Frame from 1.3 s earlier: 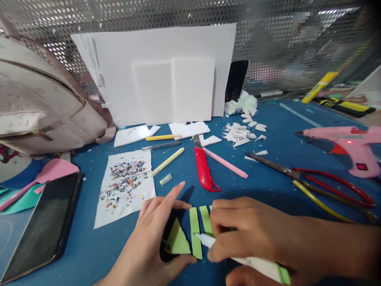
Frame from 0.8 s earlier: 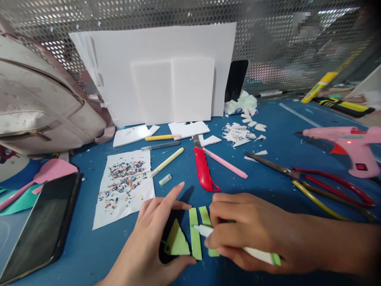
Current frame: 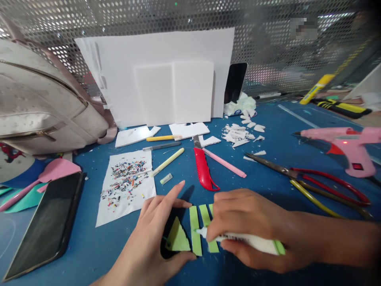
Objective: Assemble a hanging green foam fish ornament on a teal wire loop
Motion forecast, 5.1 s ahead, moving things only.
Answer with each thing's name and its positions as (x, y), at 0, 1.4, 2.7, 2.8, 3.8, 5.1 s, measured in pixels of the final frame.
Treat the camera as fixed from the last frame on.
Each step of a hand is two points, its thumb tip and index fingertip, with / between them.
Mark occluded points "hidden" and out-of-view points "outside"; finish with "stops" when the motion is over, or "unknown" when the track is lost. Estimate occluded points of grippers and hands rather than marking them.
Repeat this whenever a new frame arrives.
green foam fish ornament: (201, 225) (202, 227) (208, 228) (208, 228) (214, 230) (206, 233)
white marker with green end: (241, 239) (238, 249) (252, 261) (254, 261) (257, 213) (253, 247)
left hand: (189, 243)/(184, 185) (189, 242)/(185, 187) (190, 243)/(186, 187) (190, 242)/(186, 186) (191, 249)/(189, 193) (189, 247)/(189, 193)
right hand: (225, 244)/(215, 248) (228, 261)/(224, 258) (234, 263)/(250, 271) (236, 264)/(252, 271) (239, 214)/(224, 208) (225, 259)/(216, 247)

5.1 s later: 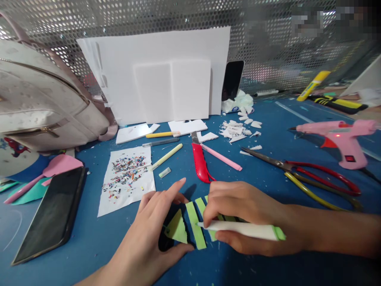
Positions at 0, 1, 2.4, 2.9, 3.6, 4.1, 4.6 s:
green foam fish ornament: (201, 219) (197, 217) (196, 216) (196, 213) (196, 214) (198, 220) (201, 222)
white marker with green end: (243, 229) (244, 236) (238, 237) (239, 231) (240, 231) (242, 244) (242, 229)
left hand: (186, 234)/(185, 182) (179, 232)/(174, 180) (184, 237)/(172, 172) (183, 236)/(171, 173) (187, 240)/(173, 173) (188, 241)/(176, 178) (184, 237)/(177, 178)
right hand: (217, 239)/(209, 231) (244, 246)/(214, 233) (228, 241)/(214, 235) (229, 234)/(213, 231) (230, 235)/(216, 232) (231, 240)/(216, 236) (232, 227)/(217, 225)

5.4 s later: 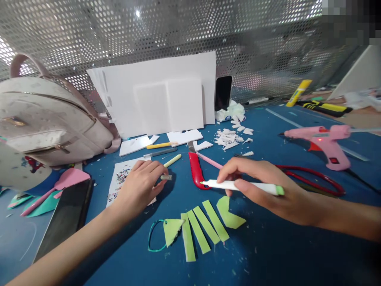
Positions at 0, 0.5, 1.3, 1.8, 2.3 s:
white marker with green end: (243, 187) (211, 195) (181, 153) (173, 157) (173, 157)
clear marker cap: (167, 177) (175, 193) (165, 174) (161, 166) hidden
left hand: (166, 178)/(169, 178) (176, 194)/(179, 192) (163, 156)/(164, 157) (161, 214)/(156, 212) (162, 175)/(167, 179)
right hand: (231, 184)/(221, 185) (204, 197)/(195, 197) (208, 181)/(202, 157) (237, 184)/(227, 179) (204, 162)/(195, 164)

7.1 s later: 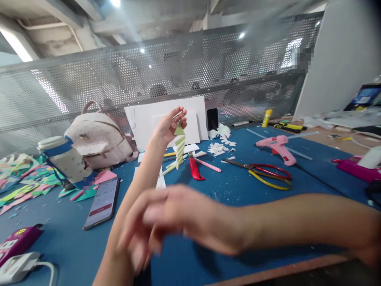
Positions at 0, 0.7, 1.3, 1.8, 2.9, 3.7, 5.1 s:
green foam fish ornament: (179, 148) (208, 189) (206, 183) (201, 199) (191, 200) (192, 203) (183, 175)
left hand: (179, 108)/(180, 108) (180, 149)/(180, 155) (165, 173)/(170, 177) (162, 178)/(165, 181) (164, 180)/(168, 163) (166, 181)/(173, 164) (160, 171)/(184, 174)

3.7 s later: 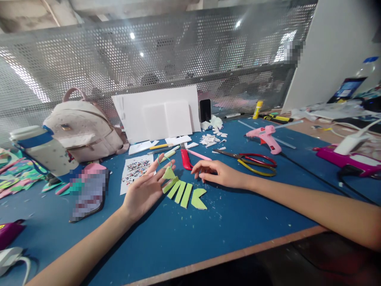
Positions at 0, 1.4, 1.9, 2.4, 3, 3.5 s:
green foam fish ornament: (182, 191) (171, 163) (195, 138) (238, 119) (225, 125) (243, 119)
left hand: (155, 170)/(163, 154) (149, 161)/(174, 163) (153, 164)/(180, 165) (156, 165)/(181, 167) stops
right hand: (199, 176)/(193, 175) (165, 123)/(156, 127) (203, 81)/(189, 87) (245, 80)/(236, 82) (231, 89)/(227, 92) (248, 73)/(242, 84)

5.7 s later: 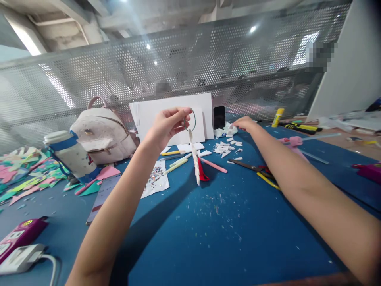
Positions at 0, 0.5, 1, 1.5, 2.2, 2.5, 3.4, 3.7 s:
green foam fish ornament: (195, 159) (189, 158) (176, 146) (195, 159) (182, 163) (181, 146) (175, 152) (175, 159)
pink foam fish ornament: hidden (205, 124) (207, 128) (197, 137) (187, 140) (194, 138) (191, 141) (192, 144)
left hand: (191, 109)/(191, 113) (186, 110)/(186, 112) (176, 108)/(175, 111) (188, 118)/(184, 109) (180, 103)/(180, 103) (172, 101)/(170, 101) (151, 90)/(164, 95) (157, 92)/(161, 95)
right hand: (230, 121)/(232, 119) (215, 100)/(211, 99) (198, 106)/(194, 101) (186, 110)/(184, 107) (181, 114)/(183, 115) (188, 99)/(188, 104) (176, 104)/(178, 109) (176, 105)/(180, 109)

